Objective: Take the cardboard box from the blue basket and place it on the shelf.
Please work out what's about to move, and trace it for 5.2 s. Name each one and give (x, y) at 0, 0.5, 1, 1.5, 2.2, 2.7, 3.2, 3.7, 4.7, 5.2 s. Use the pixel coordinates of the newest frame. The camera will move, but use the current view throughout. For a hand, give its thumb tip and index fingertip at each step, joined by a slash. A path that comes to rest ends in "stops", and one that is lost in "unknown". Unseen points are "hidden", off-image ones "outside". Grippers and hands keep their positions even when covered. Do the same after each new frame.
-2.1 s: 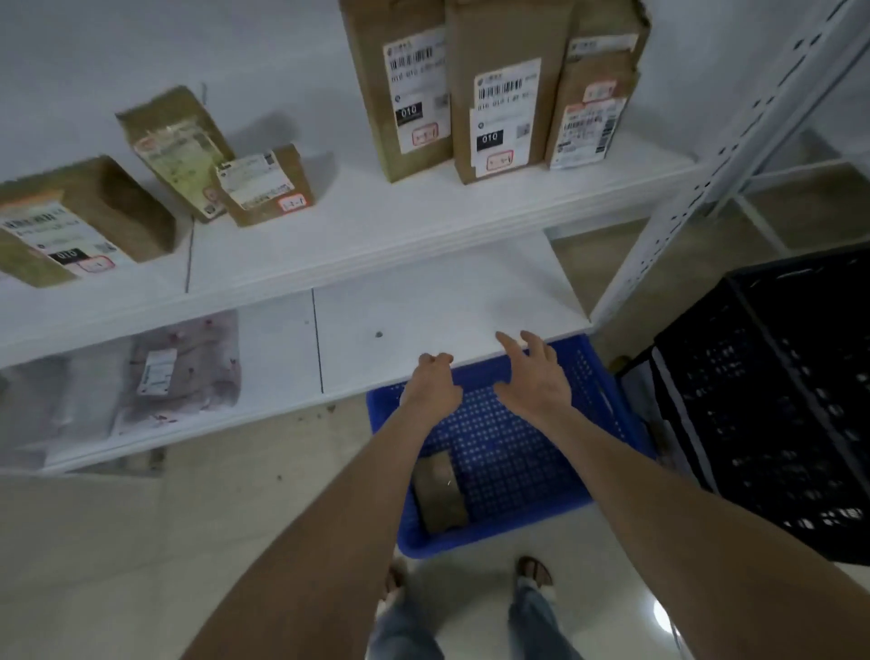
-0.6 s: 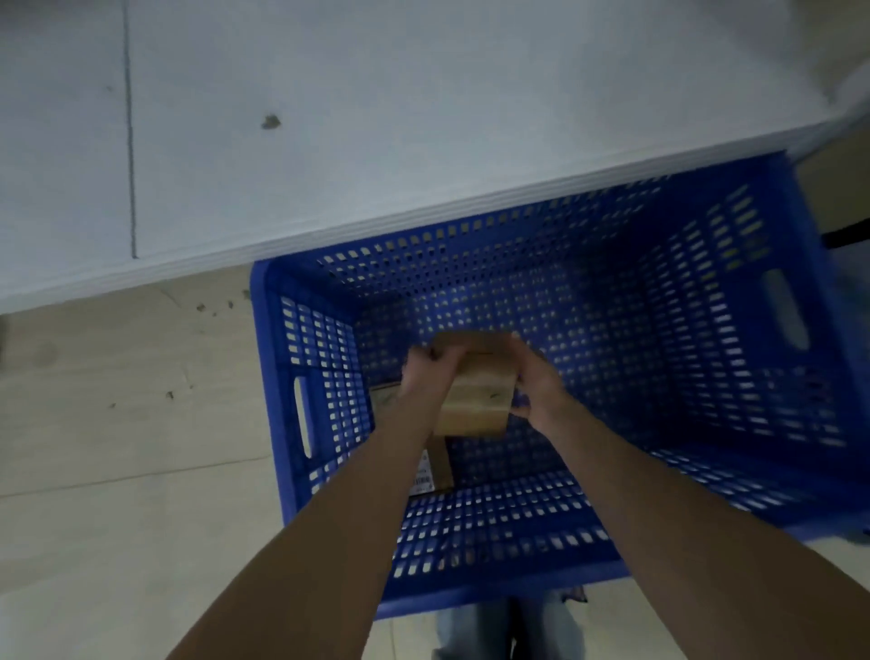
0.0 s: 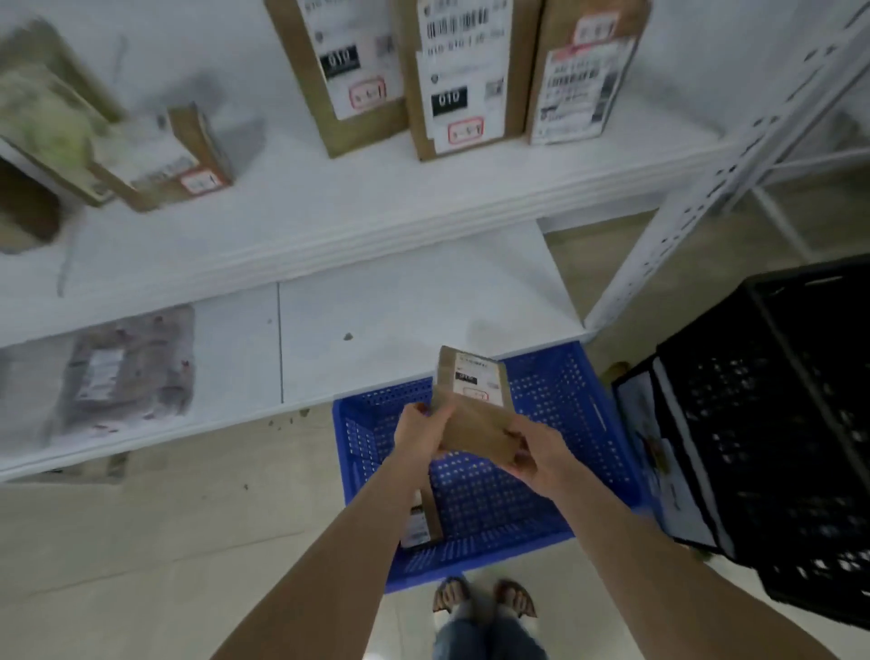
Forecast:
flat cardboard box with 010 label: (474, 404) (499, 341) (317, 263) outside outside outside outside outside outside outside
left hand: (454, 397)/(439, 409) (424, 348)/(429, 325) (266, 286)/(288, 278) outside/(36, 265) outside outside outside outside outside outside
right hand: (500, 427)/(499, 426) (524, 339)/(521, 349) (391, 269)/(429, 225) (83, 248)/(174, 174) outside outside outside outside outside outside

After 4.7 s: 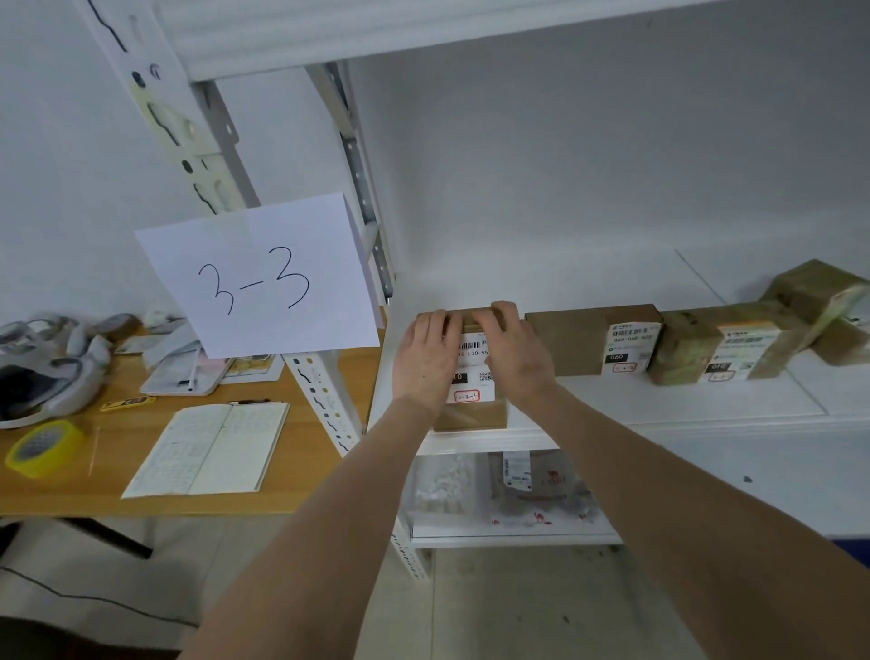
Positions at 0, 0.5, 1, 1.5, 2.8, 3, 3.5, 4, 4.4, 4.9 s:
flat cardboard box with 010 label: (469, 373) (462, 354) (452, 333) (454, 330) (485, 344) stops
left hand: (445, 363)/(453, 313) (435, 344)/(444, 300) (431, 326)/(433, 295) (431, 314)/(436, 281) (809, 489)/(845, 456) outside outside outside outside outside/(764, 648)
right hand: (496, 362)/(479, 315) (486, 345)/(473, 305) (474, 322)/(463, 287) (467, 333)/(461, 280) outside outside outside outside outside outside

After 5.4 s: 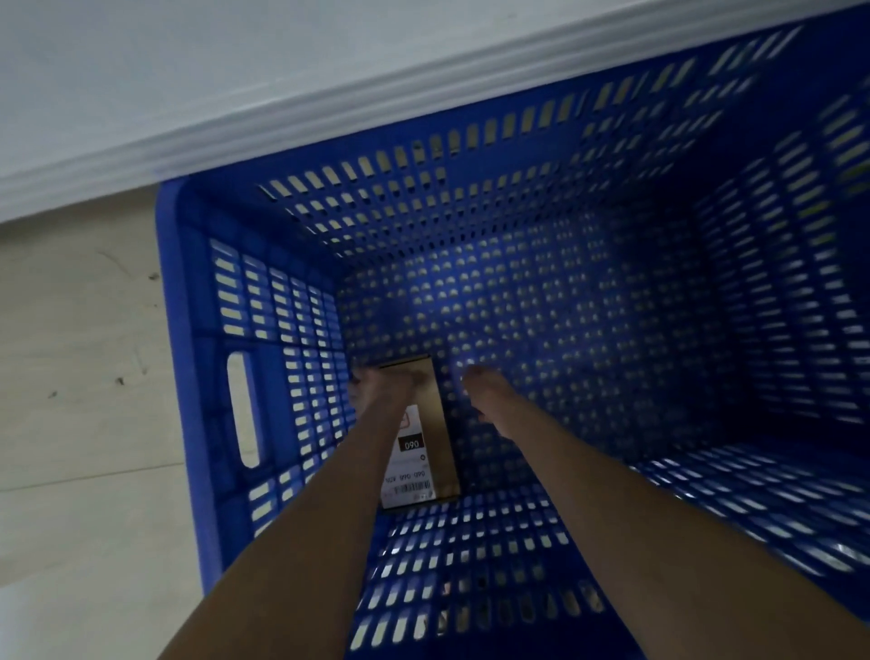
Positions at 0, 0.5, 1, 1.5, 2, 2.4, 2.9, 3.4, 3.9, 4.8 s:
flat cardboard box with 060 label: (415, 433) (467, 332) hidden hidden hidden hidden hidden hidden hidden hidden
left hand: (410, 377)/(357, 365) (433, 294)/(418, 287) unknown
right hand: (468, 371)/(467, 380) (502, 289)/(497, 321) unknown

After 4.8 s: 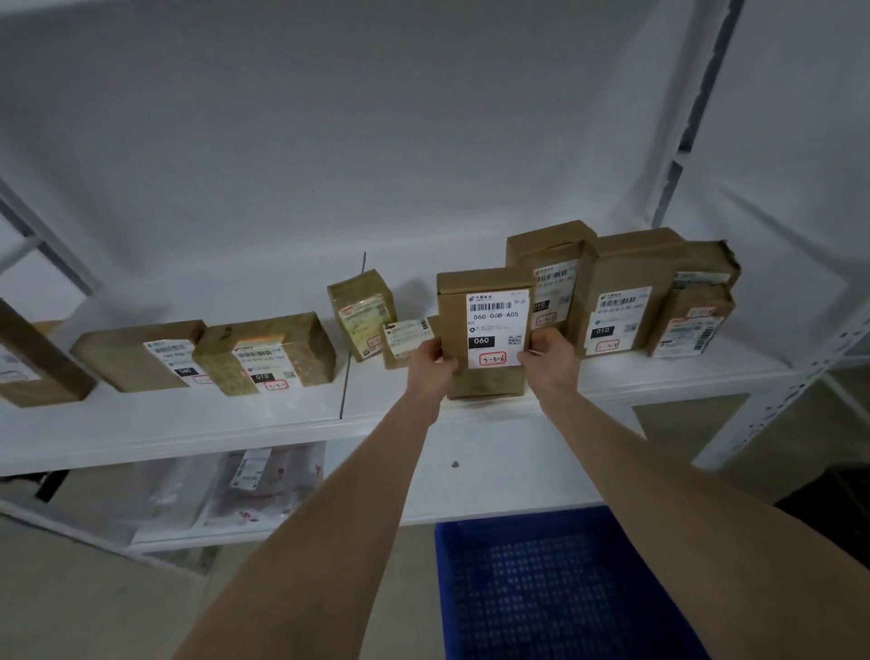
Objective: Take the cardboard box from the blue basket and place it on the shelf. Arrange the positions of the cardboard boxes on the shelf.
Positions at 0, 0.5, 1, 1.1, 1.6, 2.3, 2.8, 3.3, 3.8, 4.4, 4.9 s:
flat cardboard box with 060 label: (485, 333) (477, 334) (475, 338) (474, 337) (475, 331) (473, 321) (472, 317) (467, 313) (461, 321) stops
left hand: (452, 370)/(449, 345) (469, 324)/(403, 276) (449, 323)/(456, 273) (448, 329)/(454, 275) (455, 314)/(455, 264) (455, 309)/(452, 259) (458, 319)/(449, 249) (444, 329)/(444, 280) (484, 442)/(497, 391) (550, 647)/(569, 586) outside/(587, 608)
right hand: (521, 356)/(524, 345) (489, 348)/(517, 316) (497, 323)/(483, 271) (500, 322)/(484, 273) (497, 313)/(487, 272) (492, 312)/(488, 270) (497, 311)/(486, 260) (500, 337)/(491, 277) (542, 442)/(542, 387) outside/(621, 608) outside/(675, 614)

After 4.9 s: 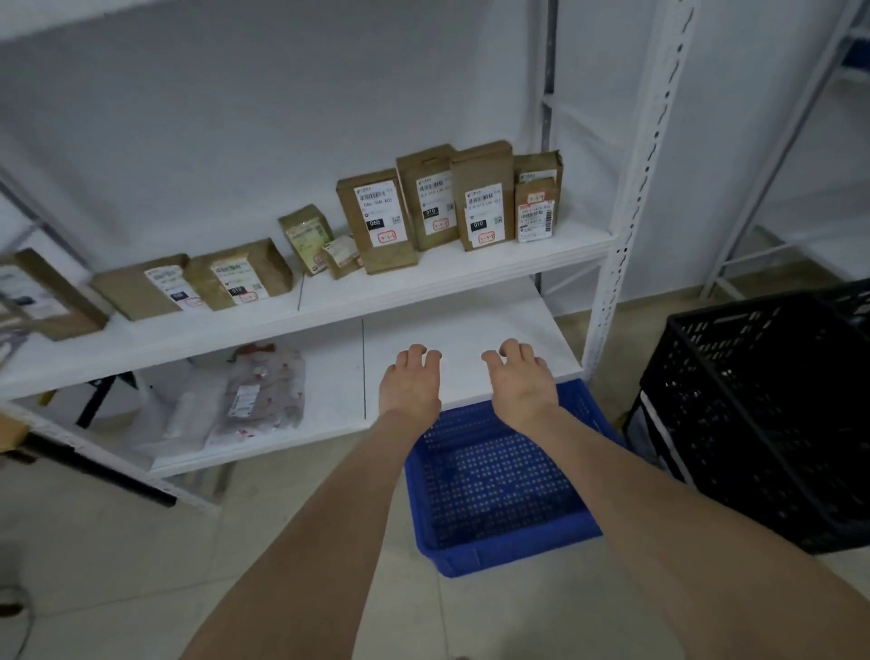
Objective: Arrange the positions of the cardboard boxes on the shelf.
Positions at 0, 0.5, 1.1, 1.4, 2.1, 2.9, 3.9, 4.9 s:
left hand: (426, 391)/(434, 348) (230, 227)/(237, 171) outside outside outside outside outside outside
right hand: (502, 391)/(487, 348) (350, 222)/(317, 168) outside outside outside outside outside outside

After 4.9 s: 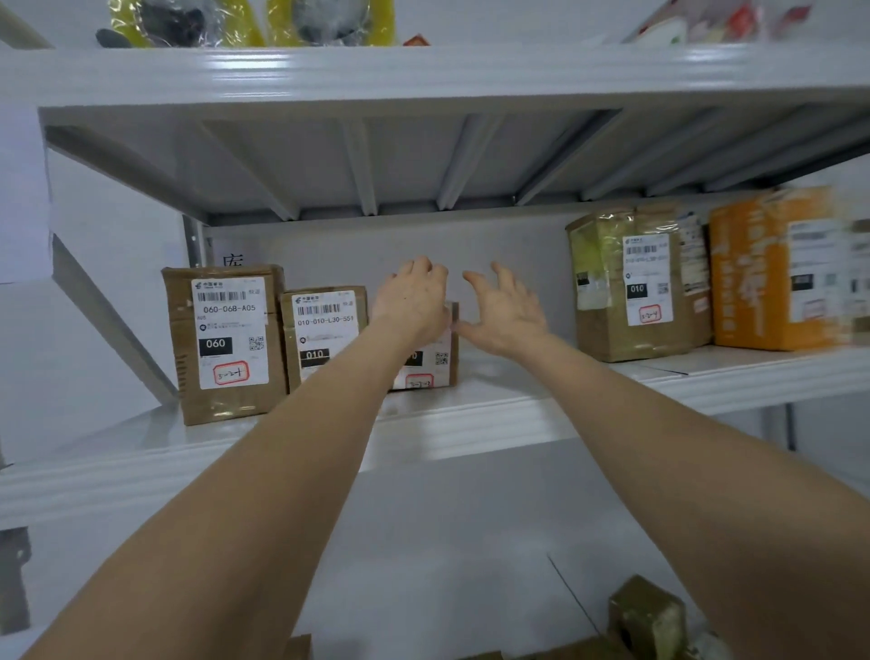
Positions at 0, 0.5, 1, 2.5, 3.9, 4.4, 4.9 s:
large taped cardboard box marked 3-2-4: (631, 284) (628, 281) (622, 288) (501, 300) stops
narrow cardboard box marked 3-2-5: (695, 279) (695, 279) (695, 279) (695, 279) (692, 282) (669, 283) (653, 285)
left hand: (441, 300)/(439, 263) (586, 300)/(575, 262) (623, 266)/(612, 212) (511, 240)/(495, 201) (670, 258)/(648, 240) (662, 262)/(647, 249) (640, 267)/(623, 266)
right hand: (451, 320)/(467, 266) (592, 312)/(597, 260) (644, 305)/(687, 239) (543, 315)/(549, 267) (692, 259)/(679, 252) (667, 264)/(669, 262) (633, 274)/(671, 259)

